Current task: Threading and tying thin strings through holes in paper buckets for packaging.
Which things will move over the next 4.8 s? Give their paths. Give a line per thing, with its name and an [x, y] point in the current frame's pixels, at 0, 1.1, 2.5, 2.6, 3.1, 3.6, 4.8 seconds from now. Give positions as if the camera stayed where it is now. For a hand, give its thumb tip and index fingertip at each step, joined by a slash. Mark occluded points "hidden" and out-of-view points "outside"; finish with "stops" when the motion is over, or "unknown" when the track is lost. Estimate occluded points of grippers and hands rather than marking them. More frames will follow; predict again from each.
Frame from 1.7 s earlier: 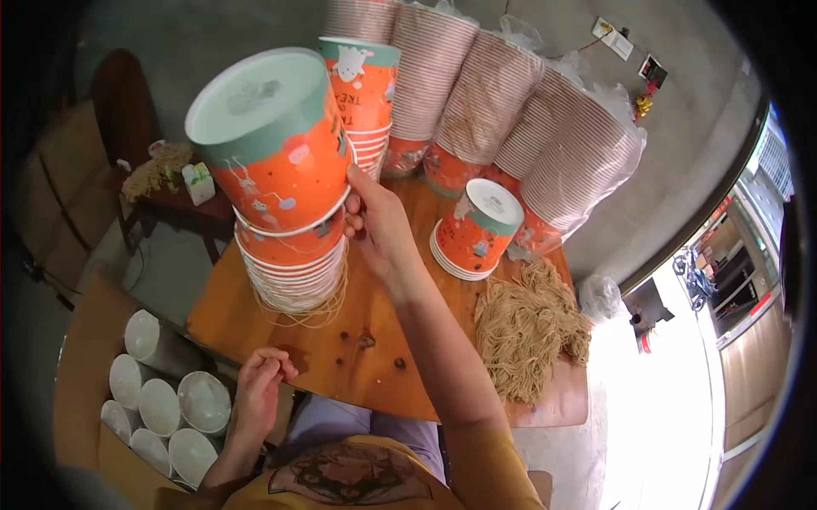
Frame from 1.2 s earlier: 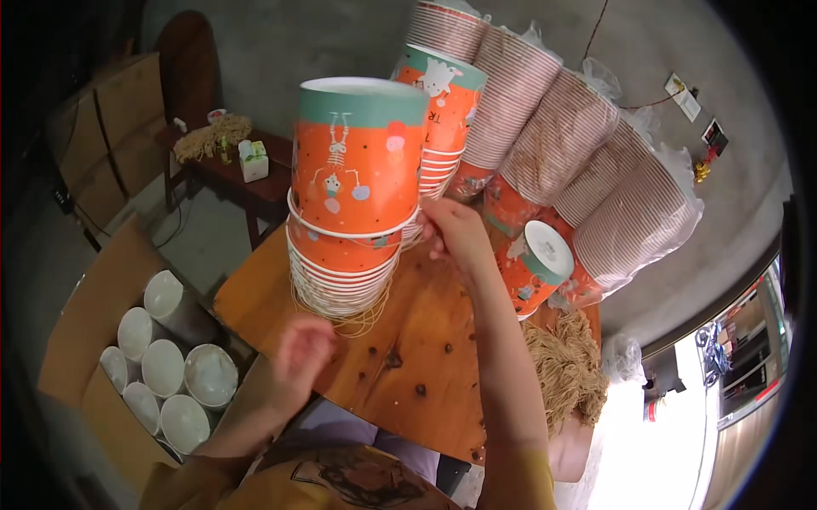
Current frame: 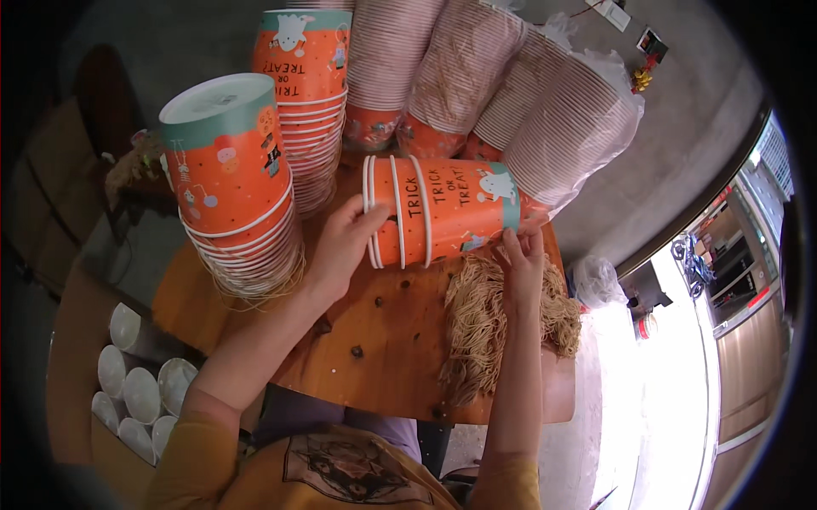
orange trick-or-treat paper bucket: [386, 212] [396, 170] [450, 178] [415, 146] [371, 289] stops
orange trick-or-treat paper bucket: [411, 212] [413, 165] [461, 255] [473, 240] [488, 243] stops
orange trick-or-treat paper bucket: [470, 208] [448, 176] stops
orange trick-or-treat paper bucket: [368, 204] [405, 30] hidden hidden [382, 168] stops
left hand: [384, 204]/[392, 208] [440, 71]/[440, 62] [412, 148]/[405, 146] [361, 118]/[357, 111] [336, 339]/[351, 332] [360, 406]/[374, 394] [364, 409]/[361, 400]
right hand: [511, 229]/[513, 229] [457, 224]/[483, 207] [439, 282]/[507, 240] [458, 286]/[521, 248] [479, 349]/[482, 338] [451, 374]/[453, 368] [381, 414]/[386, 387]

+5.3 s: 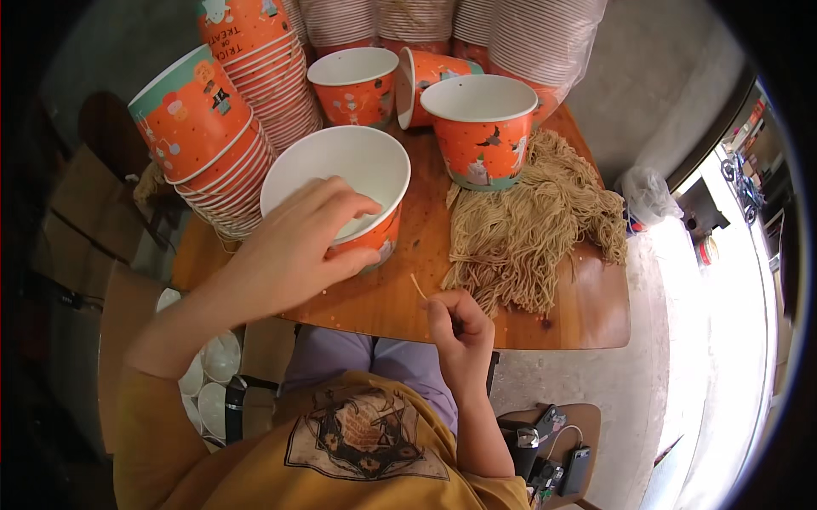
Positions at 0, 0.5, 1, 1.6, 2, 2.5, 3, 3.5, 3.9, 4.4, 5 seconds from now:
orange trick-or-treat paper bucket: [342, 189] [350, 205] [325, 201] [309, 183] [309, 183] [308, 183] [308, 190] [304, 194] [302, 171] [292, 163] [297, 170]
thin tan string: [420, 289] [412, 254] [365, 240] [374, 269] [369, 265] [377, 253] [363, 234] [358, 229] [358, 216] [364, 210] [380, 213]
left hand: [362, 245]/[367, 219] [326, 202]/[331, 201] [316, 190]/[334, 176] [354, 266]/[368, 246] [355, 272]/[350, 258] [317, 240]/[333, 223] [308, 218]/[314, 211] [294, 198]/[321, 185] [304, 203]/[337, 183] [327, 213]/[357, 193] [359, 220]/[376, 209]
right hand: [432, 304]/[423, 308] [411, 271]/[405, 274] [367, 260]/[370, 255] [380, 273]/[380, 284] [378, 272]/[377, 273] [378, 261]/[385, 258] [362, 246]/[367, 242] [363, 241]/[365, 237] [364, 229]/[368, 223] [366, 222]/[371, 216] [380, 227]/[386, 221]

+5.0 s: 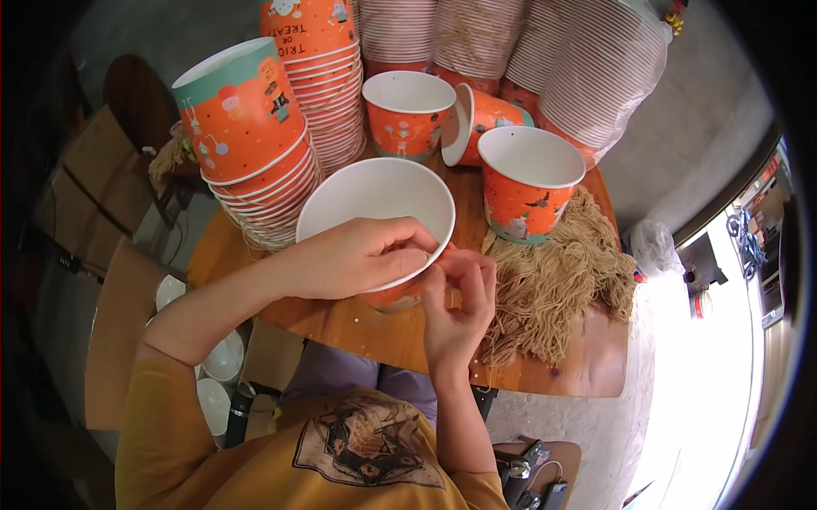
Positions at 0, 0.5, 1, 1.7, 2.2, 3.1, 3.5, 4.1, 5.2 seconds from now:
orange trick-or-treat paper bucket: [379, 217] [398, 246] stops
thin tan string: [433, 259] [437, 253] [440, 246] [468, 278] [460, 266] [474, 291] [482, 282] [463, 290] [458, 287]
left hand: [417, 266]/[430, 255] [426, 253]/[417, 250] [428, 248]/[438, 231] [449, 274]/[451, 273] [450, 270]/[451, 268] [463, 288]/[459, 292] [476, 282]/[468, 294] [471, 279]/[475, 290] [451, 296]/[454, 284]
right hand: [430, 272]/[439, 268] [456, 280]/[457, 279] [438, 258]/[441, 255] [483, 245]/[477, 244] [467, 276]/[470, 265] [505, 259]/[495, 255] [478, 298]/[490, 293] [454, 305]/[466, 302] [467, 294]/[474, 288]

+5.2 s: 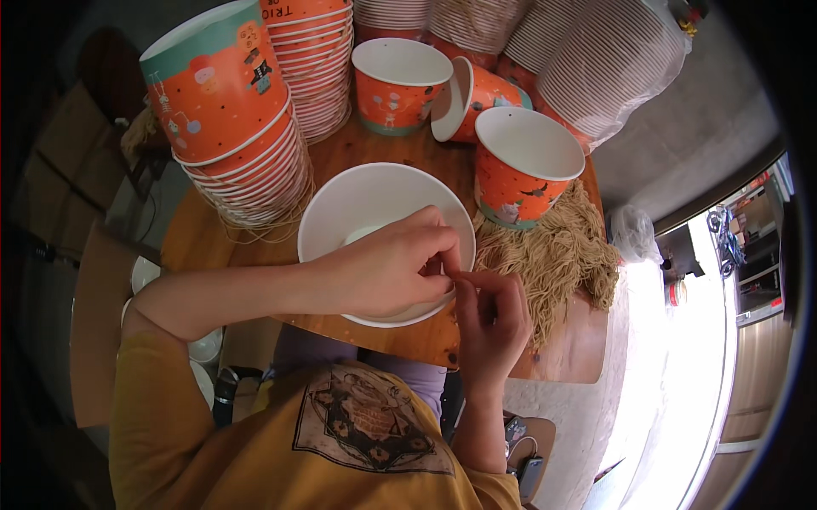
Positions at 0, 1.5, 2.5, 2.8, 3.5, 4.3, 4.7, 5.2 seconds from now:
thin tan string: [451, 277] [463, 288] [471, 303] [470, 306] [461, 304] [453, 311] stops
left hand: [444, 286]/[447, 274] [450, 290]/[466, 253] [459, 296]/[471, 260] [457, 296]/[471, 264] [446, 306]/[464, 275] [445, 311]/[469, 280] [446, 307]/[467, 276] [444, 308]/[457, 278]
right hand: [459, 284]/[467, 279] [466, 301]/[480, 290] [473, 304]/[474, 303] [494, 293]/[478, 299] [464, 302]/[469, 301] [455, 315]/[469, 307] [449, 317]/[468, 300] [455, 315]/[469, 313]

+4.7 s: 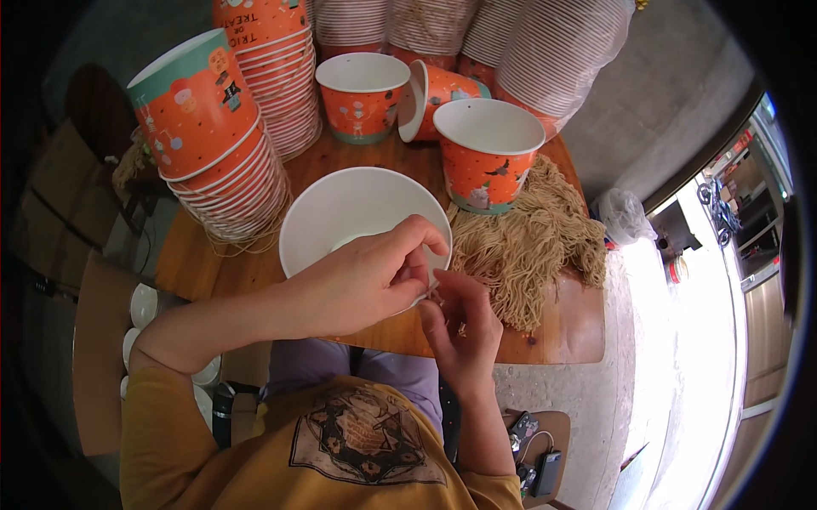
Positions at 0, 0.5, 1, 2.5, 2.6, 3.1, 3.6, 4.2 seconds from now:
orange trick-or-treat paper bucket: [364, 229] [364, 229] [364, 229] [364, 229] [364, 229] [364, 229] [366, 237] [406, 245]
thin tan string: [434, 295] [429, 296] [436, 296] [444, 307] [444, 307] [444, 312] [439, 311] [378, 269]
left hand: [419, 287]/[436, 254] [418, 289]/[425, 257] [423, 294]/[432, 274] [435, 300]/[432, 291] [435, 298]/[433, 290] [434, 300]/[430, 289] [417, 315]/[418, 285] [324, 299]/[338, 291]
right hand: [426, 301]/[442, 280] [432, 297]/[444, 292] [445, 305]/[455, 299] [444, 313]/[457, 307] [444, 315]/[457, 309] [450, 322]/[453, 325] [448, 323]/[456, 319] [399, 260]/[406, 255]

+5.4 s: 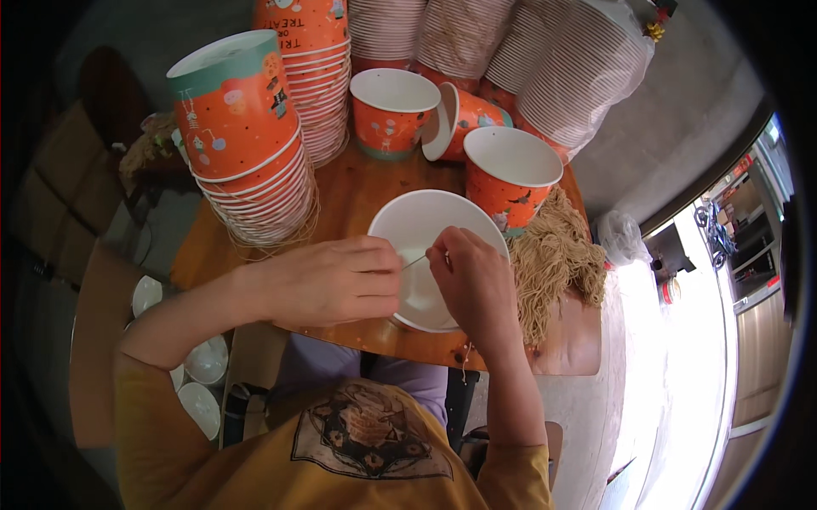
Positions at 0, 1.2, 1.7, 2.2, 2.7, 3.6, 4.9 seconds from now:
orange trick-or-treat paper bucket: [434, 255] [422, 240] [422, 240] [422, 240] [416, 240] [402, 245] [396, 224]
thin tan string: [415, 261] [443, 256] [462, 254] [480, 270] [470, 244] [460, 265] [396, 273]
left hand: [369, 304]/[383, 297] [451, 368]/[458, 300] [433, 376]/[440, 341] [420, 364]/[428, 334] [381, 281]/[395, 270] [384, 293]/[391, 269] [395, 264]/[411, 250]
right hand: [440, 247]/[450, 253] [522, 295]/[512, 279] [514, 296]/[510, 284] [432, 363]/[435, 346] [438, 340]/[436, 341] [526, 335]/[520, 332] [404, 311]/[409, 304]

